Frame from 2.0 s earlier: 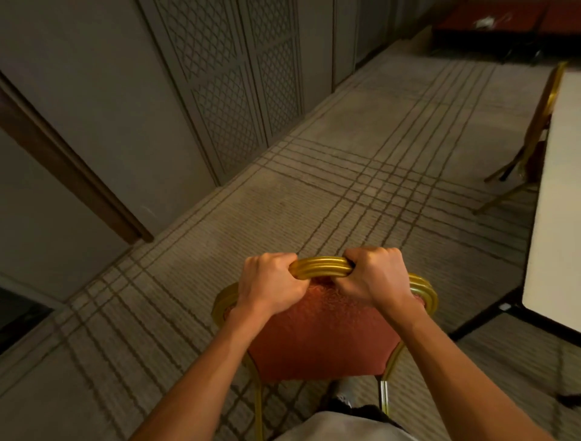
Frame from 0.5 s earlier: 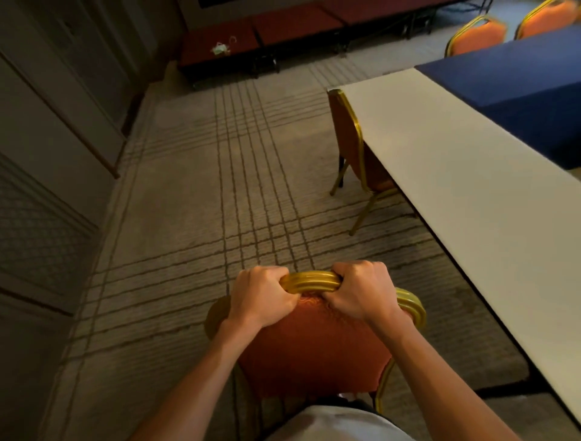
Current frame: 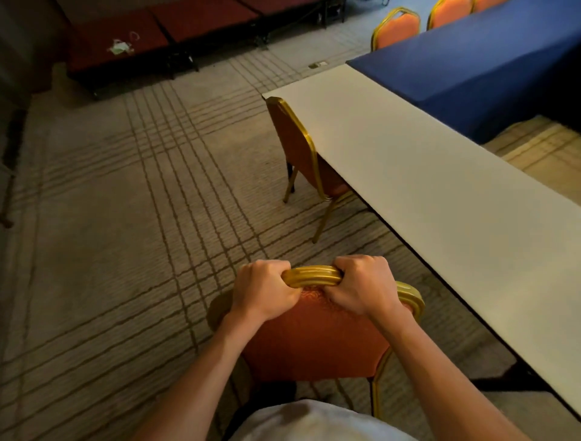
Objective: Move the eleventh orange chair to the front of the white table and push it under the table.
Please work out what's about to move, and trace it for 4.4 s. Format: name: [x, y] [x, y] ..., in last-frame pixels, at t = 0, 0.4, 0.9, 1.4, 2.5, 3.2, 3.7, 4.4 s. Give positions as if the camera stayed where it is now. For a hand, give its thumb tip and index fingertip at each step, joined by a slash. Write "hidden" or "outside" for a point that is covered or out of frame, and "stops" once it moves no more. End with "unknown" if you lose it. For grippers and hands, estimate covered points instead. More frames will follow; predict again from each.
orange chair with gold frame: [314, 335] [292, 254] [330, 206] [359, 170] [372, 135] [352, 150] [311, 185] [278, 211]
left hand: [297, 280]/[277, 288] [295, 213]/[279, 211] [341, 173]/[327, 166] [370, 152]/[364, 138] [385, 122]/[378, 115] [366, 134]/[360, 130] [318, 178]/[323, 177] [251, 221]/[267, 219]
right hand: [322, 277]/[340, 282] [317, 217]/[331, 226] [359, 188]/[372, 192] [391, 152]/[397, 163] [401, 129]/[403, 138] [378, 141]/[383, 150] [319, 180]/[330, 182] [258, 229]/[265, 225]

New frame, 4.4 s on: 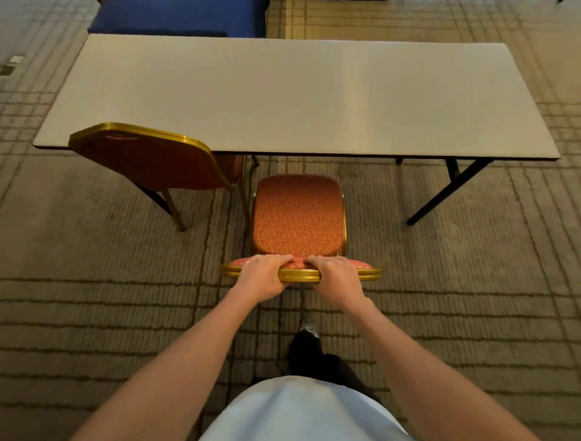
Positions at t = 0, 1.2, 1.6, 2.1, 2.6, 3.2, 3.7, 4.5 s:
orange chair with gold frame: [300, 238] [302, 238] [301, 221] [304, 195] [304, 173] [303, 161] [299, 163] [295, 164]
left hand: [290, 277]/[295, 257] [273, 254]/[277, 254] [271, 232]/[277, 235] [273, 191]/[279, 196] [278, 157]/[282, 160] [278, 140]/[278, 139] [270, 142]/[271, 148] [267, 141]/[270, 145]
right hand: [310, 274]/[305, 263] [321, 256]/[316, 257] [318, 237]/[314, 238] [320, 194]/[316, 201] [322, 160]/[317, 167] [318, 138]/[313, 146] [311, 141]/[307, 147] [309, 142]/[302, 151]

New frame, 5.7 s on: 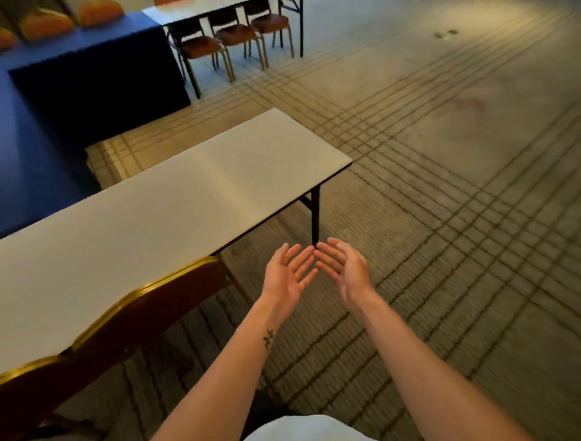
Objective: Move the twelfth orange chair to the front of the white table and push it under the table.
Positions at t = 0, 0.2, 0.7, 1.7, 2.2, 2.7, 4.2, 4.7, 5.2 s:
left hand: [289, 245]/[302, 246] [356, 223]/[367, 225] [439, 147]/[448, 153] [540, 21]/[547, 26] outside outside outside outside outside
right hand: [336, 245]/[326, 244] [416, 232]/[402, 227] [505, 167]/[491, 163] outside/[579, 29] outside/[537, 0] outside outside outside outside

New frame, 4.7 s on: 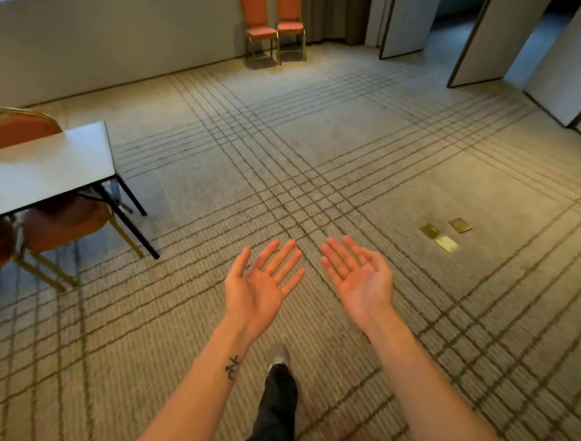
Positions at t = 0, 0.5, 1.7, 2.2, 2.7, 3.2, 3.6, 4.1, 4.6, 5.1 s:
left hand: [256, 248]/[281, 245] [252, 113]/[270, 117] [244, 29]/[253, 33] [246, 13]/[253, 18] [241, 0]/[247, 4] outside outside outside outside outside
right hand: [357, 250]/[340, 241] [320, 121]/[312, 120] [274, 30]/[270, 29] [273, 17]/[270, 16] [262, 5]/[259, 5] outside outside outside outside outside

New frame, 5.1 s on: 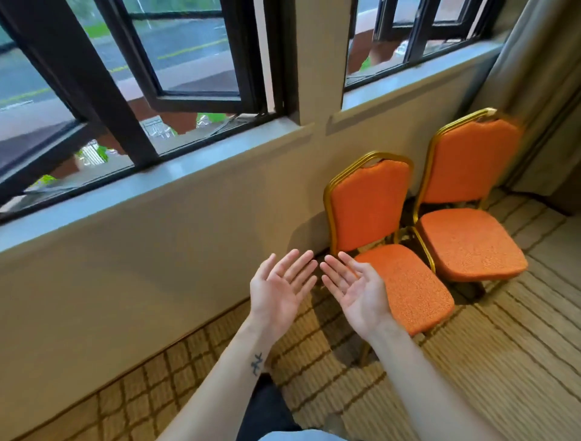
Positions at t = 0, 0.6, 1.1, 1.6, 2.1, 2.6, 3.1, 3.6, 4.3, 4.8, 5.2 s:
orange chair with gold frame: [381, 250] [381, 250] [381, 250] [381, 250] [379, 259] [400, 277] [416, 305] [417, 317] [419, 327] [426, 328] [422, 339]
left hand: [278, 257]/[299, 254] [312, 143]/[328, 151] [342, 128]/[352, 136] [367, 135]/[374, 144] [376, 136]/[383, 146] [431, 150]/[437, 158] [487, 203]/[511, 212] [526, 240]/[553, 254] [525, 260]/[572, 281] [542, 272]/outside [575, 289]/[580, 298]
right hand: [353, 263]/[339, 257] [361, 169]/[354, 165] [374, 151]/[369, 151] [374, 151]/[369, 153] [376, 156]/[373, 159] [416, 171]/[418, 175] [480, 205]/[490, 220] [515, 241]/[528, 254] [519, 265]/[513, 271] [527, 284]/[529, 298] [557, 304]/[547, 309]

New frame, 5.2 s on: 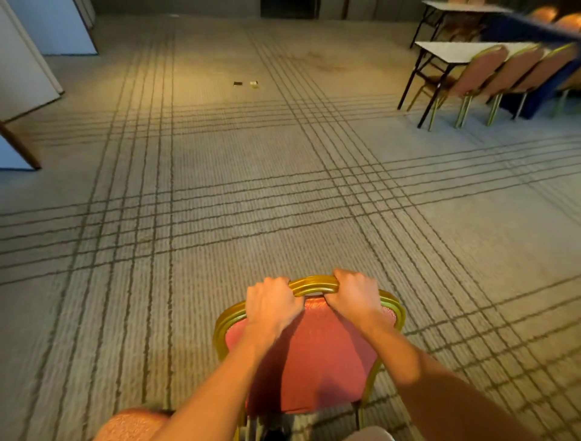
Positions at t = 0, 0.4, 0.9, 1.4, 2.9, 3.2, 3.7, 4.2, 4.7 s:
orange chair with gold frame: [310, 356] [301, 341] [311, 259] [343, 189] [342, 73] [341, 54] [331, 38] [335, 29] [336, 16]
left hand: [298, 294]/[286, 291] [286, 266]/[277, 266] [308, 197]/[296, 202] [347, 137]/[333, 139] [344, 41]/[338, 44] [340, 25]/[335, 25] [331, 13]/[326, 16] [337, 6]/[333, 8] outside
right hand: [326, 288]/[334, 288] [316, 263]/[327, 264] [327, 200]/[335, 201] [357, 138]/[363, 141] [352, 46]/[357, 47] [349, 30]/[353, 30] [338, 14]/[342, 16] [342, 10]/[346, 10] [342, 1]/outside

